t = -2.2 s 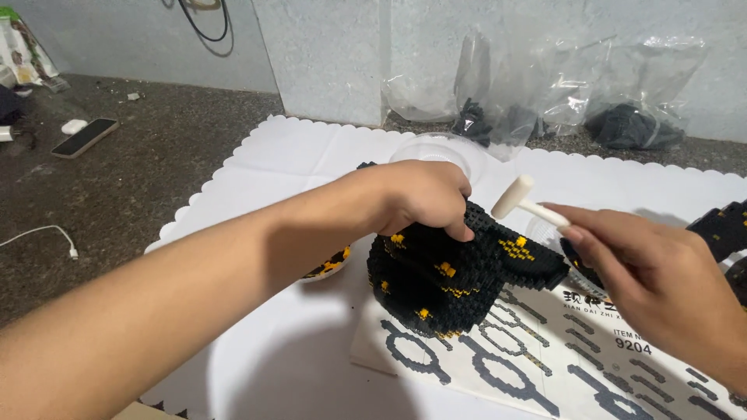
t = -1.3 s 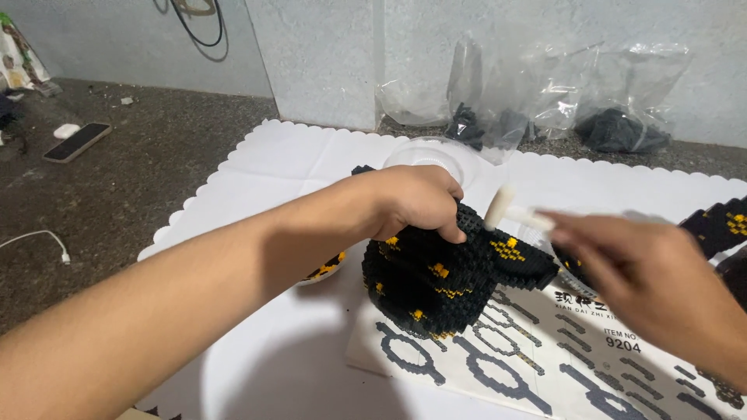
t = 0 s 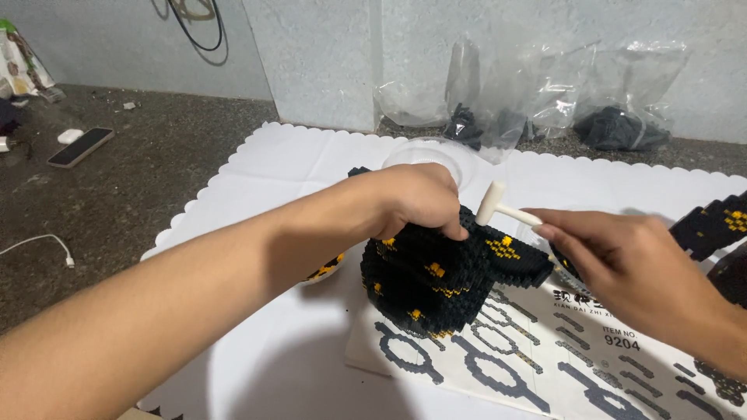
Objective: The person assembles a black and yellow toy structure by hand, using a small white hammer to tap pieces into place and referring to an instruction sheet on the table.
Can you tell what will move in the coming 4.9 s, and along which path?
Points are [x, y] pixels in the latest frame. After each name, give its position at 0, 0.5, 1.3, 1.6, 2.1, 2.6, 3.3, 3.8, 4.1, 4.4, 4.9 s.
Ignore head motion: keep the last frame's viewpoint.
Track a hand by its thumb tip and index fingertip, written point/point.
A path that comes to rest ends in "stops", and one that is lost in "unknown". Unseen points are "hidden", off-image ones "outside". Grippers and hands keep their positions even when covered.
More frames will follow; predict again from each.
small white hammer: [505, 209] [503, 204] [490, 226] [493, 215] [493, 227] [503, 215] [462, 209] [435, 203] [486, 179] [534, 202] [688, 233]
black and yellow brick head with ears: [431, 260] [432, 259] [429, 259] [429, 259] [430, 258] [425, 258] [411, 261] [411, 261] [411, 261] [417, 259] [449, 262]
left hand: [463, 235]/[452, 222] [457, 230]/[452, 217] [449, 242]/[454, 222] [435, 247]/[450, 223] [431, 245]/[449, 199] [416, 247]/[434, 222] [401, 252]/[434, 211] [399, 257]/[408, 214] [398, 255]/[413, 220] [407, 264]/[425, 217] [462, 293]/[456, 214]
right hand: [549, 243]/[527, 215] [550, 235]/[526, 207] [537, 260]/[513, 218] [545, 255]/[524, 213] [538, 265]/[516, 221] [552, 249]/[527, 213] [510, 241]/[487, 210] [477, 232]/[454, 197] [525, 202]/[510, 188] [580, 230]/[560, 216] [692, 262]/[675, 249]

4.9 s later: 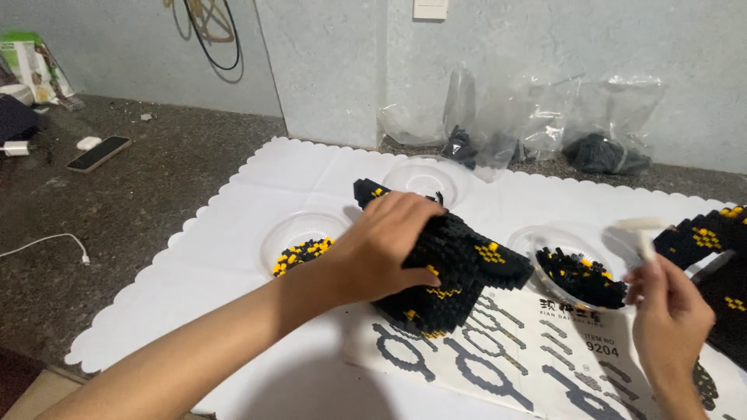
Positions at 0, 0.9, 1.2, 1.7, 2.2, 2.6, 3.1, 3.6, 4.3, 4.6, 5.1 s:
small white hammer: [645, 241] [667, 246] [666, 245] [659, 247] [660, 245] [667, 245] [589, 265] [590, 265] [631, 259] [635, 253] [577, 234]
black and yellow brick head with ears: [434, 259] [437, 273] [438, 275] [435, 273] [426, 268] stops
left hand: [445, 286]/[441, 216] [537, 252]/[483, 223] [509, 246]/[493, 244] [497, 302]/[505, 237] [490, 282]/[486, 233] [482, 286]/[479, 235] [480, 280]/[474, 236] [476, 277]/[474, 236] stops
right hand: [649, 267]/[636, 256] [678, 269]/[659, 265] [677, 268]/[658, 264] [671, 270]/[651, 268] [672, 268]/[648, 273] [677, 266]/[646, 283] [574, 291]/[603, 307] [586, 299]/[604, 305] [588, 293]/[629, 298] [599, 285]/[635, 292] [589, 272]/[599, 271]

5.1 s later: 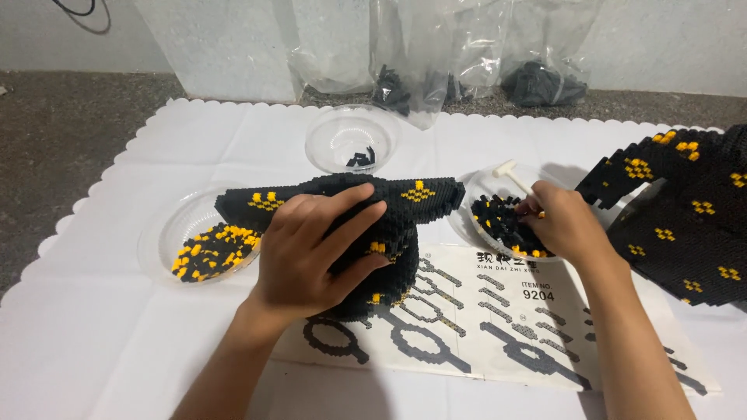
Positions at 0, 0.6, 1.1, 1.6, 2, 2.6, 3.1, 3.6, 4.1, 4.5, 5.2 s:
small white hammer: [517, 181] [548, 172] [524, 187] stops
left hand: [386, 253]/[381, 208] [387, 256]/[382, 210] [190, 216]/[209, 204] [227, 251]/[228, 233] [228, 247]/[237, 244] [234, 233]/[216, 243] [229, 240]/[218, 237] [223, 228]/[226, 236] [228, 232]/[224, 239] [240, 231]/[222, 233] [226, 243]/[242, 241]
right hand: [530, 220]/[539, 218] [532, 207]/[554, 206] [536, 224]/[547, 223] stops

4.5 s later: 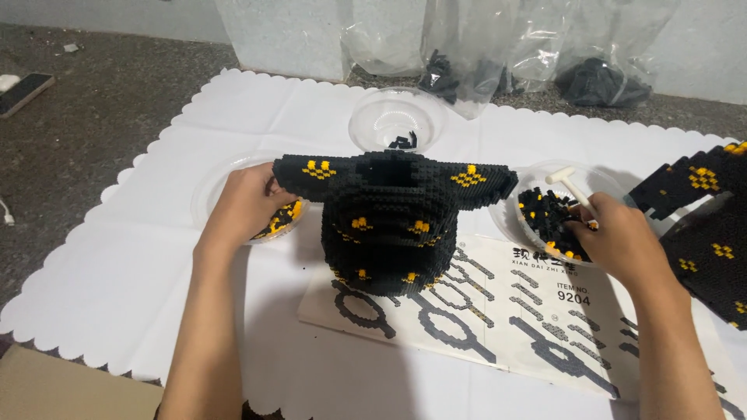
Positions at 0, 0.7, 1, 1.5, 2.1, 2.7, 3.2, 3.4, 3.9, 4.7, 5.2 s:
small white hammer: [573, 188] [573, 188] [572, 188] [579, 166] [578, 166] [568, 160] [564, 163] [566, 165] [536, 98] [470, 145] [429, 217]
black and yellow brick head with ears: [391, 219] [391, 219] [391, 219] [391, 219] [391, 219] [391, 219] [397, 228] [396, 229] [393, 228] [391, 248] [377, 266]
left hand: [285, 197]/[271, 196] [271, 207]/[286, 207] [268, 213]/[288, 214] [268, 206]/[275, 220] [272, 155]/[267, 145] [269, 145]/[265, 137] [274, 152]/[273, 139] [302, 194]/[304, 191] [323, 224]/[331, 220] [318, 219]/[321, 199] [349, 322]/[375, 312]
right hand: [573, 226]/[588, 225] [573, 226]/[588, 227] [574, 226]/[589, 227] [556, 197]/[572, 209] [537, 186]/[571, 210] [545, 207]/[545, 211] [523, 229]/[550, 216] [512, 235]/[549, 219] [486, 185]/[485, 156] [443, 246]/[462, 205] [441, 315]/[477, 262]

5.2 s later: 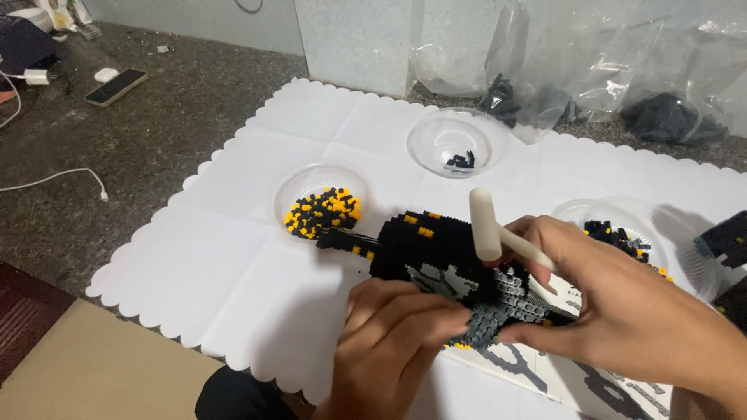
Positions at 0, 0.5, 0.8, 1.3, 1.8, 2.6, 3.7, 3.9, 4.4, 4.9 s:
small white hammer: [504, 237] [508, 239] [511, 239] [510, 241] [506, 245] [504, 247] [565, 192] [559, 181] [521, 215] [539, 194]
black and yellow brick head with ears: [441, 278] [444, 279] [445, 279] [444, 280] [443, 280] [442, 280] [458, 254] [458, 246] stops
left hand: [444, 324]/[463, 319] [453, 327]/[474, 321] [472, 316]/[481, 326] [468, 327]/[477, 341] [472, 329]/[472, 344] [470, 328]/[474, 343] [501, 287]/[476, 242] [497, 266]/[475, 222] stops
right hand: [507, 333]/[552, 286] [505, 328]/[554, 289] [507, 328]/[555, 289] [505, 331]/[554, 292] [507, 336]/[553, 296] [505, 338]/[552, 299] [589, 219]/[569, 250] [597, 213]/[595, 235] [569, 242]/[549, 234] [587, 224]/[566, 199]

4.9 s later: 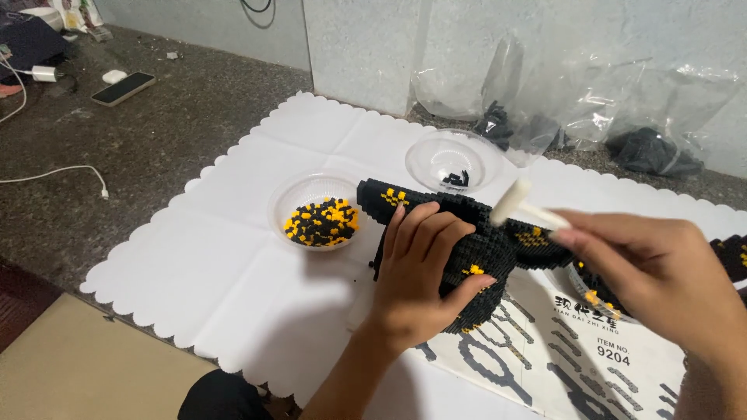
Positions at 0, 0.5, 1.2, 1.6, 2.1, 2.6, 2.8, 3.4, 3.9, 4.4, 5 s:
small white hammer: [526, 211] [521, 228] [531, 199] [519, 210] [536, 194] [541, 169] [538, 176] [540, 172] [570, 168] [585, 170] [565, 171]
left hand: [490, 275]/[470, 231] [491, 276]/[469, 233] [491, 276]/[471, 230] [491, 280]/[483, 221] [492, 281]/[486, 220] [355, 291]/[359, 283] [353, 287]/[363, 286] [371, 294]/[374, 283] [355, 289]/[355, 257] [371, 274]/[382, 266] [333, 268]/[347, 261]
right hand: [568, 240]/[551, 216] [563, 256]/[542, 228] [570, 230]/[551, 213] [560, 232]/[537, 214] [571, 219]/[558, 222] [520, 218]/[553, 223] [522, 222]/[557, 230] [511, 228]/[563, 225] [527, 218]/[582, 221] [545, 221]/[601, 222] [530, 224]/[590, 226]

